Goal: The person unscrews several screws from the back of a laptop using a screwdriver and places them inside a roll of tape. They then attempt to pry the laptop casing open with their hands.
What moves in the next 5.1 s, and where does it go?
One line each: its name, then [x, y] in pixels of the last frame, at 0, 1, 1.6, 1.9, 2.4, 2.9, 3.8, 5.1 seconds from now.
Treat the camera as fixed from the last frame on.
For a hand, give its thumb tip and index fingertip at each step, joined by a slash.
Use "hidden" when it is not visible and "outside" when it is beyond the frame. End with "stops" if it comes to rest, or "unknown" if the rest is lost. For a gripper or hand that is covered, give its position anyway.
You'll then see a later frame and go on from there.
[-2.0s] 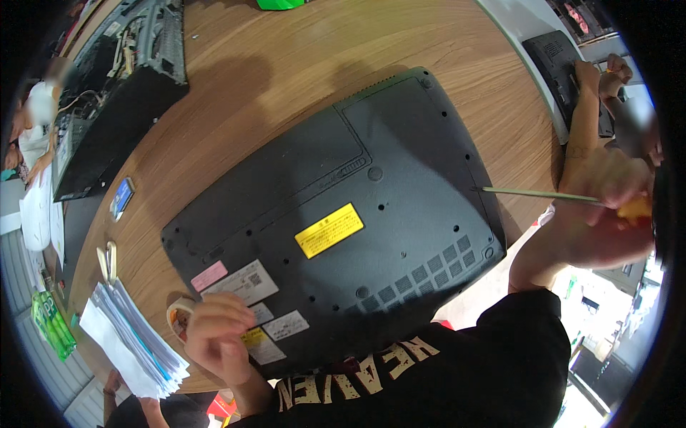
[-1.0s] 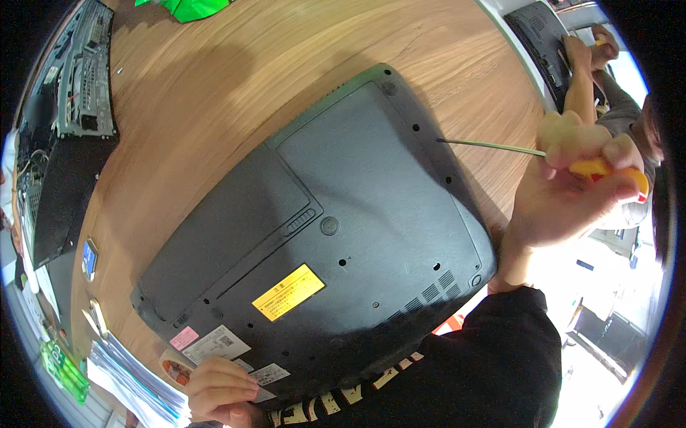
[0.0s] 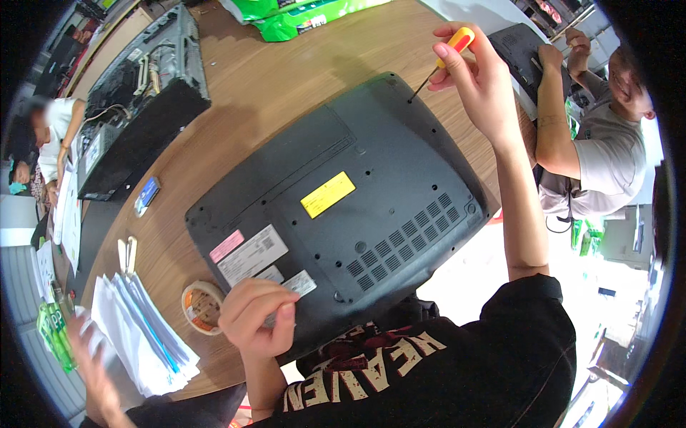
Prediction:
screwdriver with yellow and red handle: [443, 61] [430, 60] [452, 58] [456, 35] [454, 46] [451, 44] [447, 55] [434, 43]
left hand: [292, 295]/[291, 294] [300, 307]/[299, 311] [427, 125]/[419, 88] [458, 62]/[466, 50] [460, 56]/[449, 53] [457, 52]/[437, 40] [452, 71]/[441, 66] [438, 68]/[423, 63]
right hand: [437, 48]/[437, 40] [420, 45]/[433, 38] [454, 33]/[460, 35] [455, 37]/[455, 34] [451, 23]/[468, 36] [459, 15]/[469, 16] [473, 37]/[456, 24] [446, 17]/[440, 8]

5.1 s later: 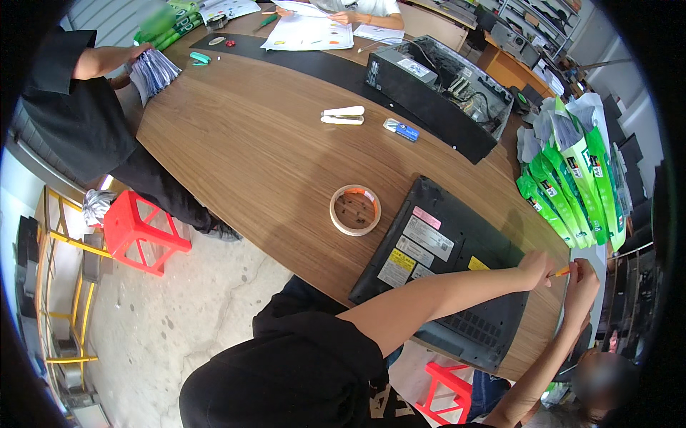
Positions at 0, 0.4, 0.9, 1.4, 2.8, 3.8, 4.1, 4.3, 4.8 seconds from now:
screwdriver with yellow and red handle: [558, 273] [562, 279] [560, 281] [554, 277] [554, 281] [564, 271] [491, 212] [436, 187] [428, 191]
left hand: [544, 286]/[543, 276] [538, 286]/[538, 286] [533, 287]/[531, 281] [526, 287]/[524, 279] [365, 189]/[370, 191] [321, 157]/[327, 157] [352, 177]/[359, 174] [356, 198]/[360, 192] [372, 219]/[370, 214]
right hand: [575, 269]/[578, 263] [577, 277]/[579, 268] [568, 276]/[571, 274] [557, 272]/[566, 273] [560, 276]/[575, 268] [579, 274]/[589, 258] [520, 213]/[528, 187] [462, 186]/[465, 162] [455, 187]/[457, 166]

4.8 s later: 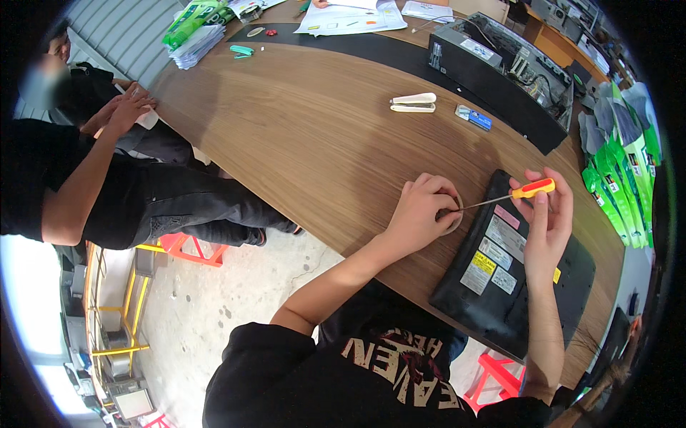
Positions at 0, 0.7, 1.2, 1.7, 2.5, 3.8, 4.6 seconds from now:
screwdriver with yellow and red handle: [517, 194] [567, 220] [563, 227] [567, 231] [574, 237] [568, 394] [598, 339]
left hand: [455, 217]/[454, 212] [455, 216]/[450, 209] [456, 216]/[450, 209] [455, 215]/[449, 210] [452, 212]/[447, 210] [449, 204]/[445, 202] [429, 191]/[427, 196]
right hand: [543, 192]/[544, 168] [592, 226]/[596, 202] [587, 234]/[592, 210] unknown

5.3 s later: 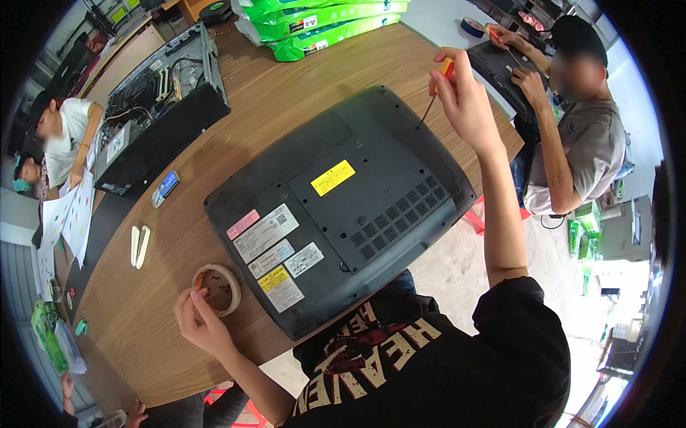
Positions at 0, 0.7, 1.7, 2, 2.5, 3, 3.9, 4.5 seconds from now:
screwdriver with yellow and red handle: [441, 81] [440, 97] [440, 91] [455, 92] [439, 102] [456, 82] [452, 109] [512, 150]
right hand: [432, 74]/[437, 58] [441, 83]/[443, 75] [437, 89]/[435, 60] [443, 83]/[451, 64] [430, 79]/[440, 82] [447, 64]/[454, 65] [446, 103]/[448, 91] [515, 134]/[527, 125]

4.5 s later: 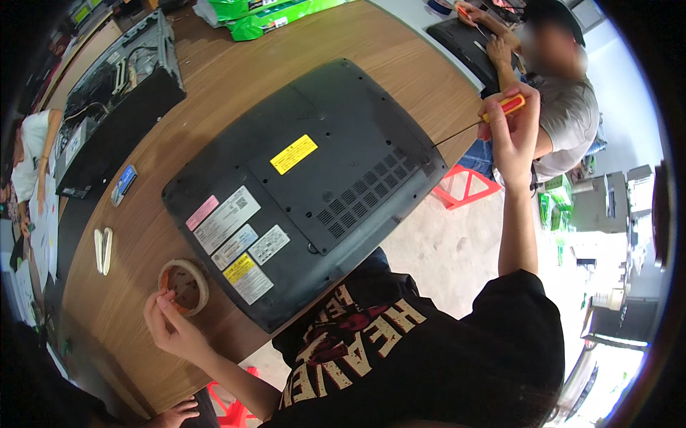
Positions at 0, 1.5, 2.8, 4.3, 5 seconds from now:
screwdriver with yellow and red handle: [488, 117] [422, 92] [407, 93] [399, 98] [397, 104]
roll of masking tape: [183, 288] [181, 287] [147, 328] [148, 334] [152, 334]
left hand: [160, 298]/[167, 293] [211, 283]/[154, 274] [173, 329]/[123, 325] [175, 326]/[129, 328] [183, 329]/[134, 323]
right hand: [491, 101]/[504, 92] [406, 103]/[408, 94] [397, 99]/[387, 93] [389, 106]/[380, 99] [388, 109]/[381, 100]

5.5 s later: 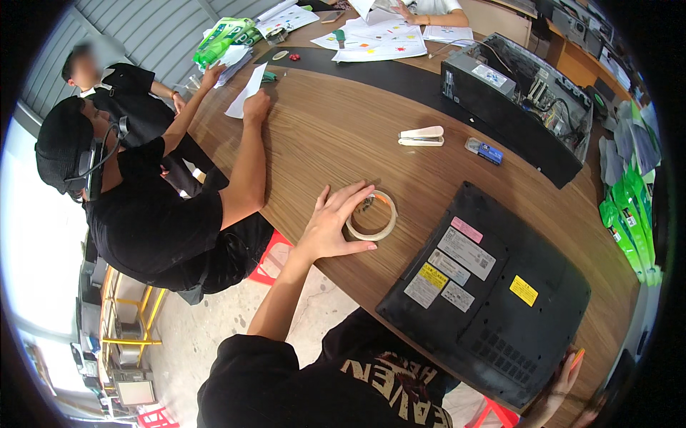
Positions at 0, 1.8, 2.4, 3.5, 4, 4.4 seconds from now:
screwdriver with yellow and red handle: [576, 361] [573, 360] [576, 383] [527, 414] [532, 419] [538, 415]
black laptop: [491, 292] [489, 294] [509, 310] [513, 320] [500, 308] [489, 303]
left hand: [373, 248]/[371, 188] [411, 293]/[410, 249] [395, 284]/[401, 249] [384, 267]/[388, 242] [376, 285]/[388, 252] [384, 292]/[399, 261]
right hand: [573, 356]/[570, 345] [569, 357]/[568, 345] [578, 380]/[571, 370] [532, 402]/[538, 391] [531, 410]/[539, 397] [538, 409]/[544, 395]

